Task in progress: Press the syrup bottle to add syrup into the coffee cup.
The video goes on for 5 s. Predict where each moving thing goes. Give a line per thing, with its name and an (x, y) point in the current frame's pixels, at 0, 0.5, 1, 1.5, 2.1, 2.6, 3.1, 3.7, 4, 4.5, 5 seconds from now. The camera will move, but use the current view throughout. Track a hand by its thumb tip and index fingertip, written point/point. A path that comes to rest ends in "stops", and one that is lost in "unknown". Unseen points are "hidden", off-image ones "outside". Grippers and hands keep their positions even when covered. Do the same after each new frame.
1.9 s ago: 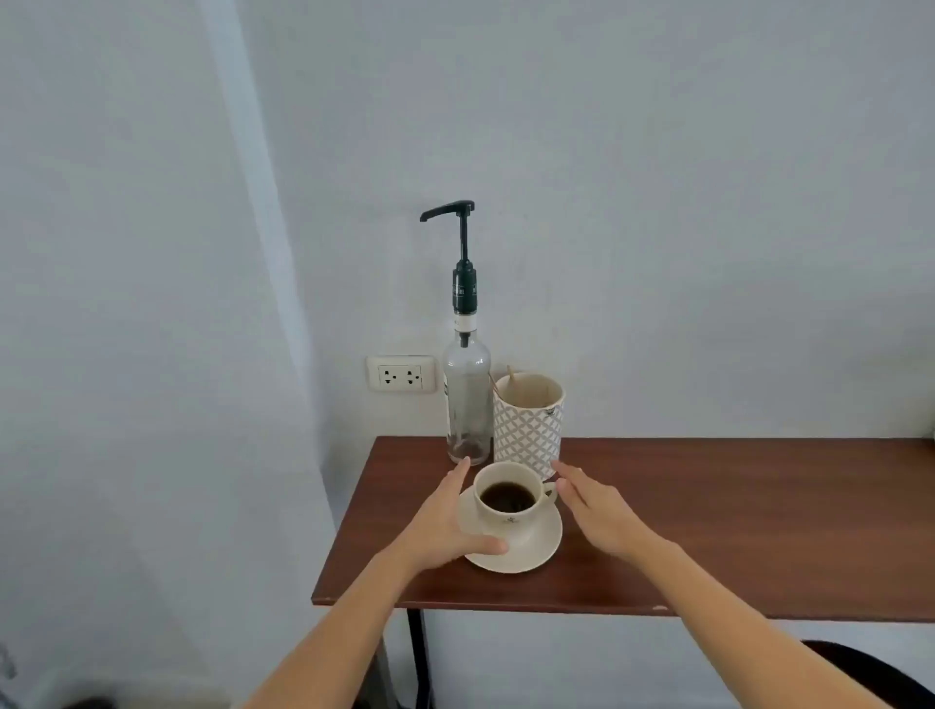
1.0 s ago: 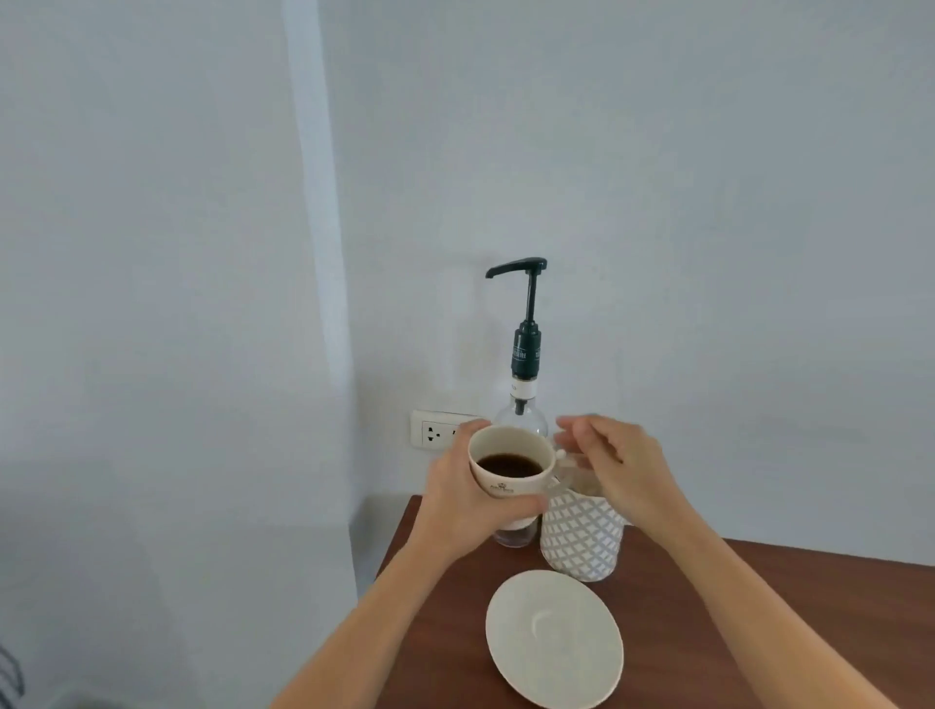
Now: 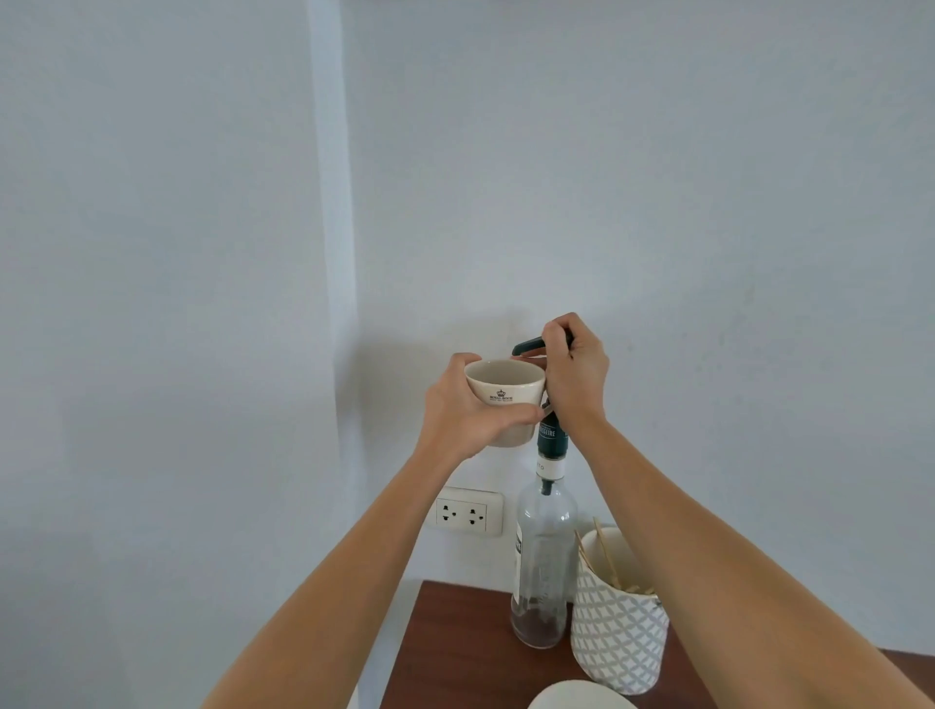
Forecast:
white coffee cup: (505, 396) (506, 395) (506, 400) (508, 403) (507, 394) (508, 396) (507, 401) (503, 397) (505, 413) (547, 562) outside
left hand: (542, 412)/(487, 363) (543, 410)/(488, 362) (542, 413)/(488, 367) (543, 415)/(490, 370) (545, 405)/(490, 363) (545, 407)/(489, 364) (542, 413)/(489, 370) (540, 408)/(484, 364) (546, 425)/(486, 377) (591, 613)/(535, 522) outside/(583, 657)
right hand: (553, 335)/(543, 347) (558, 337)/(544, 349) (556, 341)/(542, 355) (555, 344)/(541, 357) (557, 333)/(545, 347) (560, 335)/(547, 351) (559, 343)/(546, 358) (554, 333)/(540, 345) (580, 343)/(585, 348) (609, 539)/(592, 563) (649, 699)/outside

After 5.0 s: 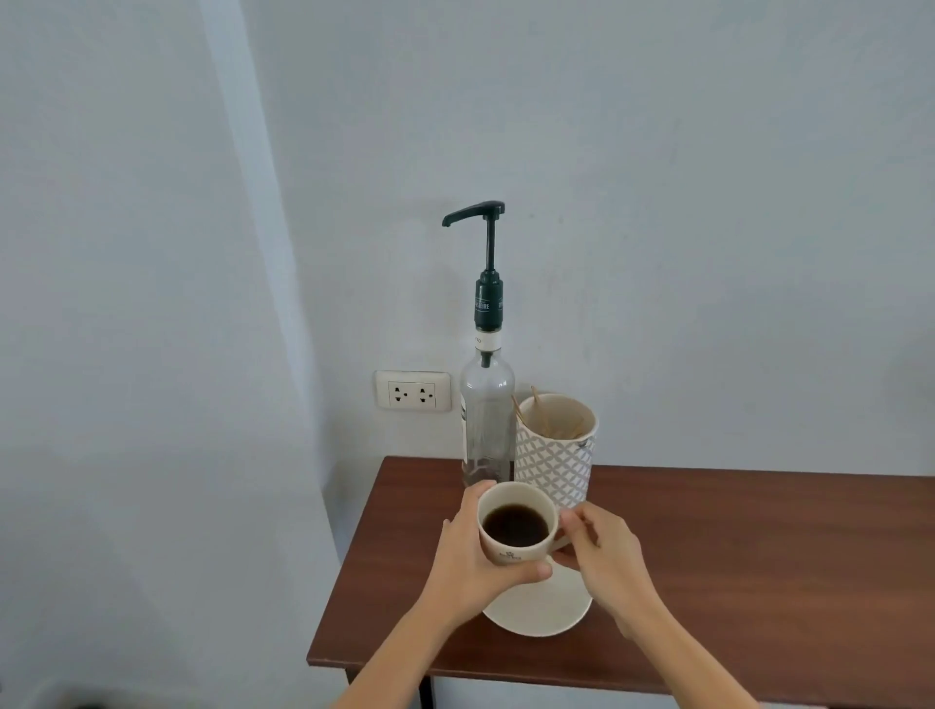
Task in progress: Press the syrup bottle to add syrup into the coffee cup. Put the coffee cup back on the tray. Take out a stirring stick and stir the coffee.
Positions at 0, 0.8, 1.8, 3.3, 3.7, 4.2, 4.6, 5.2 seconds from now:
white coffee cup: (517, 526) (527, 546) stops
wooden stirring stick: hidden (580, 430) (554, 499) (567, 500) (567, 504) (548, 504) (559, 495) (559, 501)
left hand: (553, 570)/(513, 488) (561, 587)/(510, 510) (554, 580)/(508, 497) (555, 581)/(513, 502) stops
right hand: (567, 514)/(555, 534) (567, 442)/(584, 439) (568, 440)/(581, 449) (561, 467)/(573, 503) (563, 470)/(570, 507) (553, 474)/(551, 508) (564, 467)/(562, 500) (564, 472)/(562, 505)

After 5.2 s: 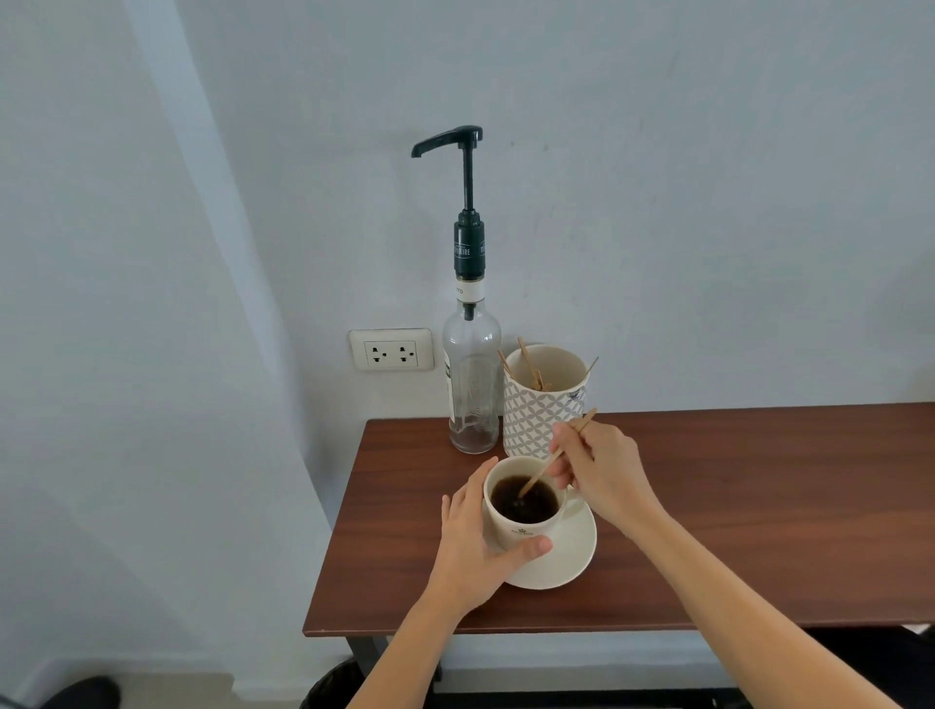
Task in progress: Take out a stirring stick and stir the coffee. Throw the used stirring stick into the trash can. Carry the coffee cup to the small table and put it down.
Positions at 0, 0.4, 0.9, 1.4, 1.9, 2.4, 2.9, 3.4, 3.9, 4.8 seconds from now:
white coffee cup: (524, 500) (526, 500) (526, 500) (531, 497) (531, 497) (531, 497) (531, 497) (531, 497) (531, 497) (535, 597)
white saucer: (541, 538) (541, 538) (541, 538) (541, 538) (541, 538) (541, 538) (541, 538) (541, 538) (541, 538) (535, 625)
wooden stirring stick: (557, 455) (568, 458) (600, 440) (587, 408) (183, 558) (153, 622) (114, 702) hidden hidden hidden
left hand: (555, 535)/(509, 460) (557, 535)/(507, 459) (559, 535)/(501, 454) (384, 470)/(377, 447) (183, 491)/(168, 469) (216, 499)/(200, 468) (275, 489)/(266, 445) (499, 540)/(477, 486) (515, 536)/(486, 481) (501, 692)/(477, 565)
right hand: (559, 423)/(557, 457) (571, 420)/(568, 455) (604, 409)/(589, 432) (635, 374)/(611, 395) (233, 535)/(215, 557) (264, 608)/(272, 612) (283, 549)/(287, 545) (600, 536)/(606, 531) (580, 540)/(590, 525) (577, 672)/(598, 615)

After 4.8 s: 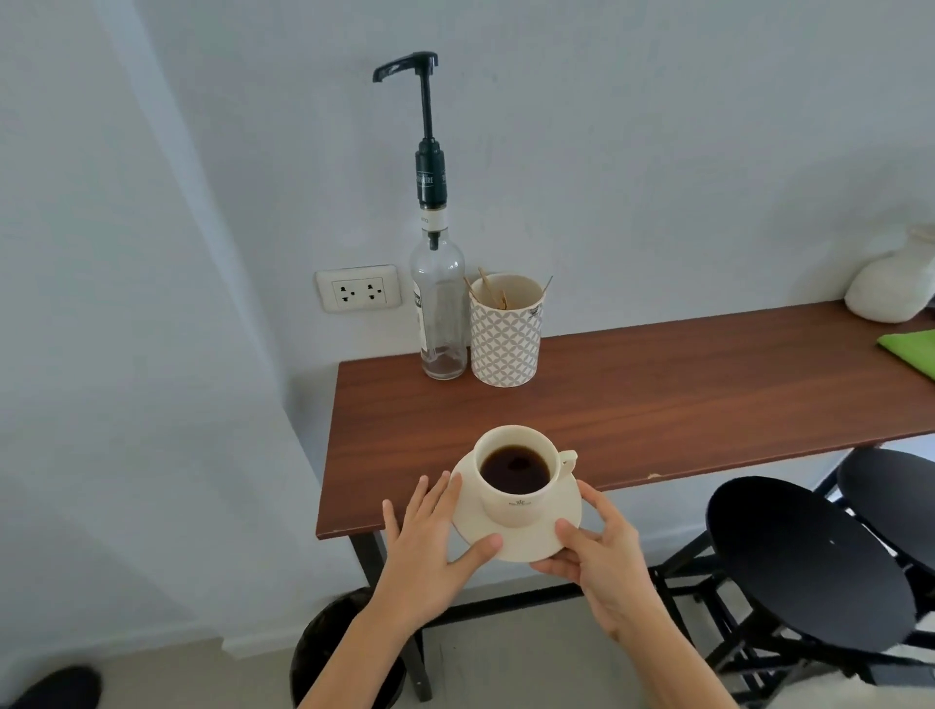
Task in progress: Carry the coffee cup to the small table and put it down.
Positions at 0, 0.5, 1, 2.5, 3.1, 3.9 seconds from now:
white coffee cup: (516, 474) (451, 537) outside hidden hidden hidden
white saucer: (516, 504) (462, 565) outside hidden hidden hidden
left hand: (502, 534)/(463, 461) (464, 638)/(410, 560) outside unknown
right hand: (555, 525)/(566, 483) (518, 572)/(509, 507) outside unknown

